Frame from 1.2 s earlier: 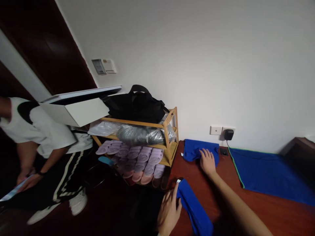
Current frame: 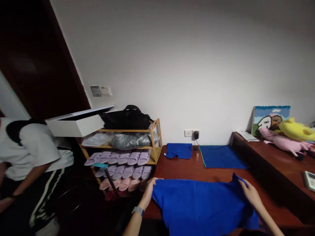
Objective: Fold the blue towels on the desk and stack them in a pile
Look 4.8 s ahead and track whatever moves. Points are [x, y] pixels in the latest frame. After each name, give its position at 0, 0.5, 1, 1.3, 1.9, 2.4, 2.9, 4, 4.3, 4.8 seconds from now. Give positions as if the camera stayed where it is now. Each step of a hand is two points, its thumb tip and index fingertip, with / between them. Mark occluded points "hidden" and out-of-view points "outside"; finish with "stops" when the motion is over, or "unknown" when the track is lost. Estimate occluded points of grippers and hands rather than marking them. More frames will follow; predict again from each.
large blue towel with white tag: [202, 205] [205, 199] [208, 159] [200, 184] [200, 190] [201, 191] stops
left hand: [158, 179]/[159, 182] [153, 164]/[153, 165] [144, 153]/[144, 151] [152, 196]/[156, 193] [150, 211]/[155, 207] [158, 190]/[160, 184] [159, 185]/[160, 178] [165, 173]/[164, 167] stops
right hand: [238, 180]/[237, 181] [265, 177]/[264, 178] [274, 161]/[270, 160] [261, 199]/[259, 200] [254, 212]/[251, 208] [240, 186]/[237, 183] [233, 178]/[232, 173] [190, 175]/[190, 168] [200, 177]/[200, 170] [236, 178]/[237, 172]

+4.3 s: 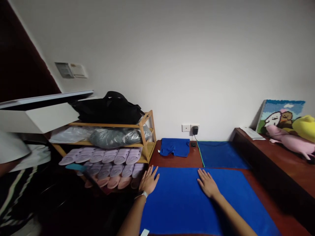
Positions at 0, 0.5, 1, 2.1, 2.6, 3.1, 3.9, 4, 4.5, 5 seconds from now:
large blue towel with white tag: [202, 200] [202, 200] [202, 200] [202, 200] [202, 200] [202, 200] [202, 200] [202, 200] [202, 193] [201, 193]
left hand: [158, 174]/[157, 167] [157, 173]/[157, 166] [157, 174]/[157, 167] [158, 181]/[158, 172] [157, 209]/[156, 195] [156, 208]/[156, 194] [152, 209]/[154, 196] [151, 207]/[155, 198] [263, 225]/[261, 224] [259, 224]/[260, 221]
right hand: [198, 180]/[198, 171] [237, 179]/[237, 172] [191, 177]/[193, 168] [224, 191]/[226, 181] [185, 206]/[188, 191] [253, 208]/[251, 199] [239, 174]/[236, 168] [239, 174]/[236, 168] [243, 174]/[237, 170] [244, 173]/[239, 171]

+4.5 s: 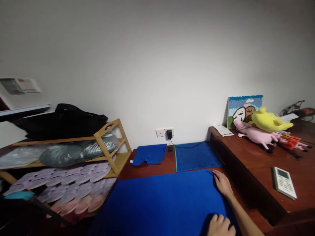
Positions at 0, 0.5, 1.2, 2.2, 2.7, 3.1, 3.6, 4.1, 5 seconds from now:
large blue towel with white tag: [167, 205] [165, 206] [133, 231] [128, 215] [117, 219] outside outside hidden hidden
left hand: [232, 230]/[231, 229] [229, 229]/[229, 226] outside unknown
right hand: [215, 175]/[211, 172] [216, 175]/[212, 173] [176, 167]/[175, 165] [118, 191]/[116, 188] [110, 186]/[110, 188] [107, 188]/[113, 186] [128, 188]/[129, 183] [147, 198]/[153, 186] [166, 216]/[171, 203]

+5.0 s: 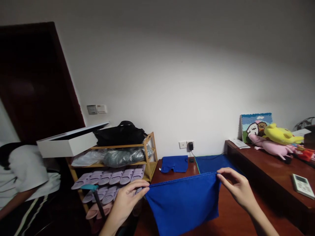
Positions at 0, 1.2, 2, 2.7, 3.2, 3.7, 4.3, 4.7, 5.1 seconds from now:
large blue towel with white tag: [184, 203] [184, 199] [181, 206] [186, 210] [182, 208] stops
left hand: [149, 188]/[148, 186] [178, 195]/[180, 189] [175, 220]/[176, 212] [177, 223]/[175, 209] [173, 216]/[174, 202] [200, 190]/[199, 184] [170, 191]/[167, 184] [166, 191]/[163, 185] [201, 195]/[199, 186]
right hand: [218, 176]/[218, 174] [192, 205]/[192, 199] [198, 210]/[200, 200] [202, 191]/[201, 186] [201, 190]/[201, 182] [201, 189]/[202, 182] [201, 190]/[203, 183] [199, 192]/[201, 184] [200, 193]/[200, 185]

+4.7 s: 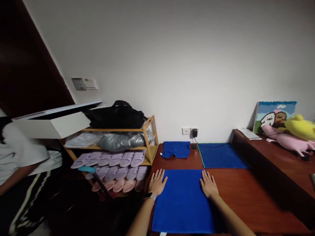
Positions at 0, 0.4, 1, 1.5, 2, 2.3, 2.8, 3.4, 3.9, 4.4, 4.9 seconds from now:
left hand: [166, 177]/[163, 170] [202, 184]/[201, 175] [172, 180]/[167, 172] [177, 176]/[172, 170] [184, 183]/[180, 174] [165, 185]/[160, 177] [167, 184]/[163, 176] [175, 198]/[170, 186] [163, 200]/[157, 189] [207, 209]/[204, 193] [160, 211]/[156, 198]
right hand: [201, 180]/[202, 172] [201, 181]/[201, 173] [199, 179]/[200, 172] [197, 177]/[198, 170] [198, 177]/[199, 170] [198, 177]/[199, 170] [200, 190]/[202, 180] [200, 190]/[202, 180] [203, 203]/[204, 191] [203, 207]/[201, 194] [204, 206]/[204, 193]

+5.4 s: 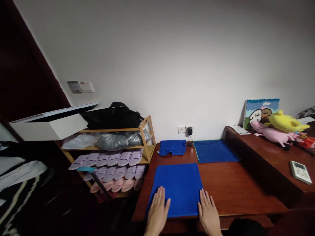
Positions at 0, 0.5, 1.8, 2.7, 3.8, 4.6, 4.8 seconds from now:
left hand: [168, 200]/[165, 187] [183, 203]/[180, 189] [188, 189]/[185, 179] [161, 191]/[155, 182] [162, 178]/[157, 172] [193, 183]/[190, 174] [186, 187]/[182, 177]
right hand: [198, 203]/[199, 192] [197, 204]/[198, 192] [195, 189]/[197, 179] [191, 171]/[193, 165] [192, 172]/[194, 165] [194, 185]/[195, 176] [194, 185]/[196, 176]

